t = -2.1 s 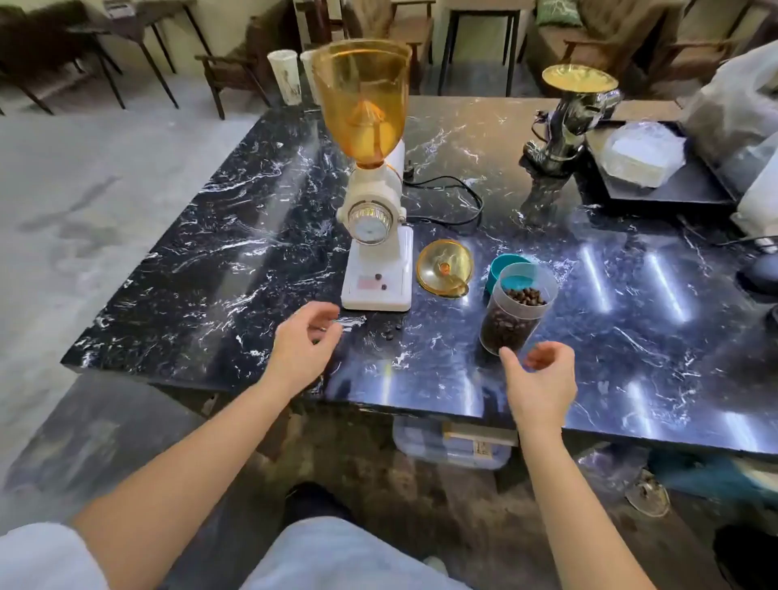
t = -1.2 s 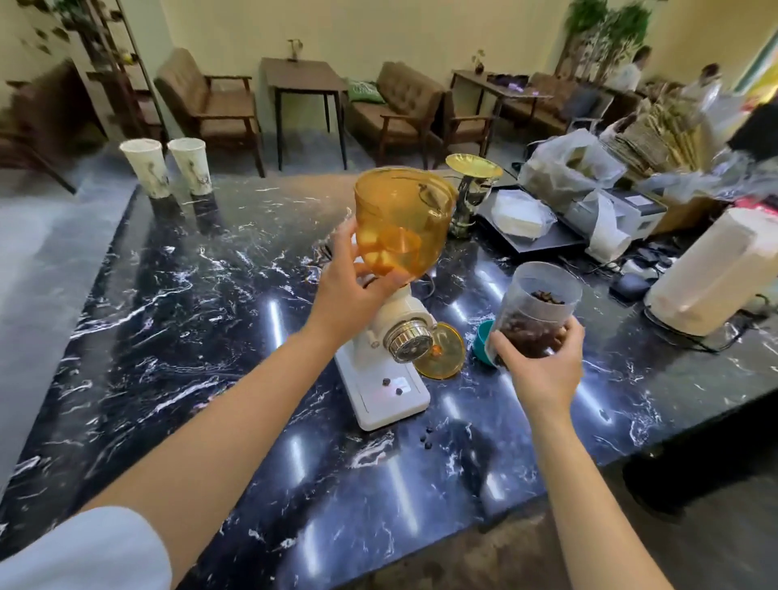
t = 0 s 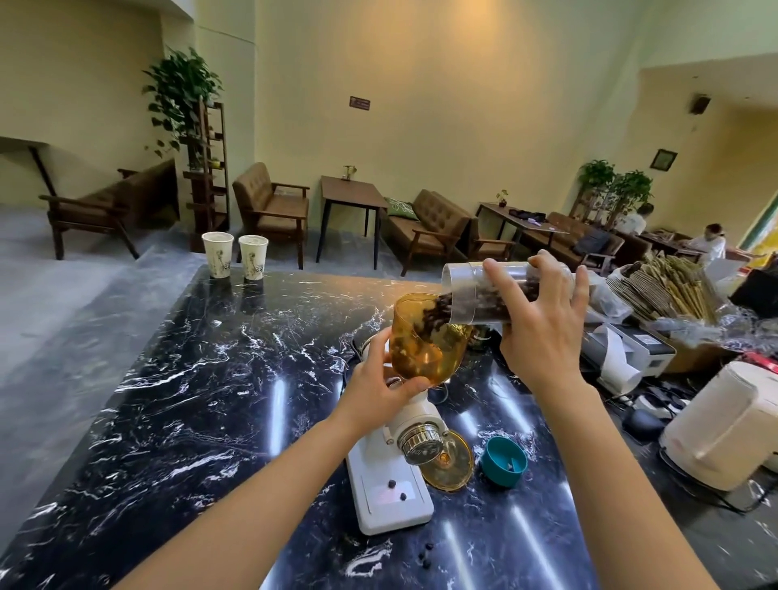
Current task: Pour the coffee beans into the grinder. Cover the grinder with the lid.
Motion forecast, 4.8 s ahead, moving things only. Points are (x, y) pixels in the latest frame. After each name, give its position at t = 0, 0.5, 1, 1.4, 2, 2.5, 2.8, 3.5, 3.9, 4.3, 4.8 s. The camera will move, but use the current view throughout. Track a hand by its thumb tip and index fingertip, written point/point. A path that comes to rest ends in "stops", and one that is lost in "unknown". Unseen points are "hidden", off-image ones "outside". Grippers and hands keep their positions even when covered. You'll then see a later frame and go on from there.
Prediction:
clear plastic coffee bean cup: (492, 293) (490, 294) (511, 322) (565, 503) (555, 521) stops
amber grinder lid: (449, 462) (449, 462) (449, 462) (449, 462) (449, 462) (471, 416) (488, 291) (437, 310) (427, 305) (429, 301) (432, 311)
left hand: (430, 379)/(398, 325) (429, 380)/(400, 326) (429, 378)/(398, 331) (445, 381)/(396, 354) (418, 402)/(408, 364) (427, 398)/(407, 360) (425, 399)/(399, 356) (424, 400)/(405, 346) (431, 400)/(402, 351) (432, 399)/(398, 350) (427, 400)/(400, 357)
right hand: (518, 324)/(498, 261) (511, 327)/(500, 261) (486, 361)/(532, 298) (529, 515)/(580, 487) (475, 485)/(474, 498) (499, 422)/(495, 421) (509, 308)/(508, 303) (428, 330)/(433, 329) (403, 337)/(403, 275) (406, 318)/(401, 280) (494, 282)/(480, 256)

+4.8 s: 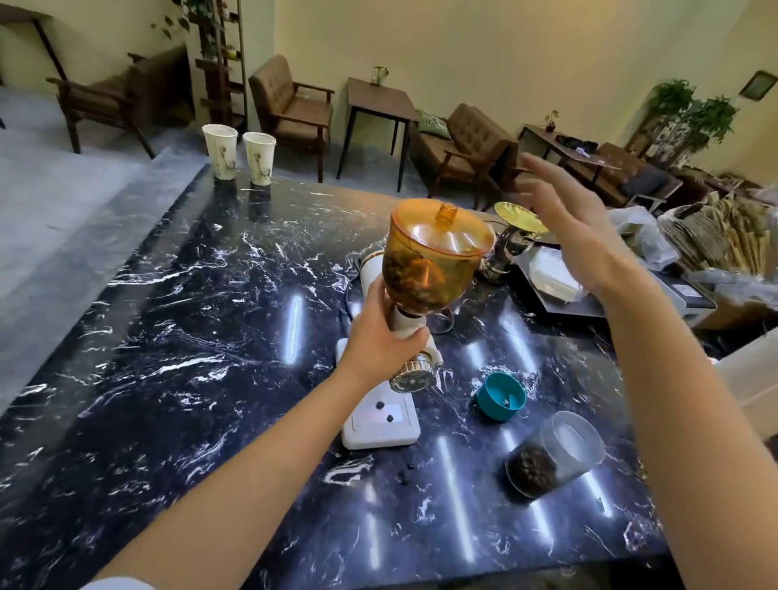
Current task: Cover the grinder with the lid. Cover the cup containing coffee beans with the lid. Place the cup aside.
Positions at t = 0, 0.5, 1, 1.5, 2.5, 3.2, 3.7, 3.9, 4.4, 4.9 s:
clear plastic coffee bean cup: (553, 456) (553, 456) (549, 448) (661, 436) (683, 439) (665, 391) (661, 355) (659, 354) (654, 356) (648, 358)
teal cup lid: (500, 397) (500, 397) (588, 436) (700, 421) (722, 415) (668, 361) (667, 335) stops
left hand: (426, 328)/(400, 278) (381, 343)/(360, 317) (584, 491)/(540, 436) (649, 474)/(626, 414) (672, 469)/(638, 414) (664, 423)/(629, 364) (594, 434)/(564, 382) (583, 432)/(563, 396) (463, 528)/(469, 531) (376, 407)/(373, 397)
right hand: (527, 188)/(514, 155) (524, 430)/(515, 379) (591, 467)/(576, 406) (710, 406)/(677, 384) (723, 396)/(685, 381) (648, 393)/(663, 355) (633, 349)/(670, 336) (631, 349)/(667, 346) (455, 479)/(459, 474) (404, 477)/(399, 491)

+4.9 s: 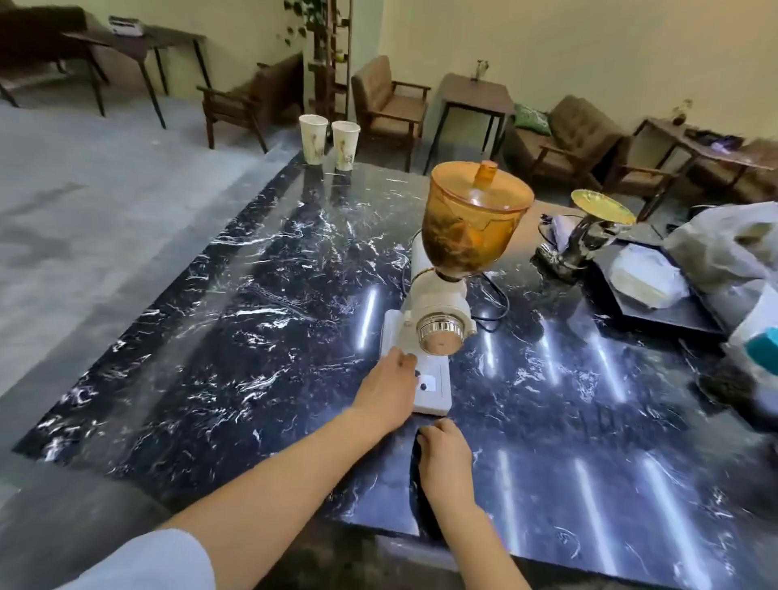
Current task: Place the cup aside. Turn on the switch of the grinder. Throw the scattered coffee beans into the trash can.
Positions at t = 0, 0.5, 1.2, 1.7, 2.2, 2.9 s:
few loose coffee beans: hidden hidden (491, 444) (439, 453) hidden hidden
left hand: (409, 369)/(408, 362) (438, 376)/(428, 391) (435, 383)/(435, 386) (387, 422)/(386, 431) (21, 581)/outside (35, 450)/(23, 460)
right hand: (427, 440)/(420, 451) (440, 433)/(425, 421) (483, 442)/(492, 431) (428, 420)/(426, 423) outside (81, 433)/(67, 442)

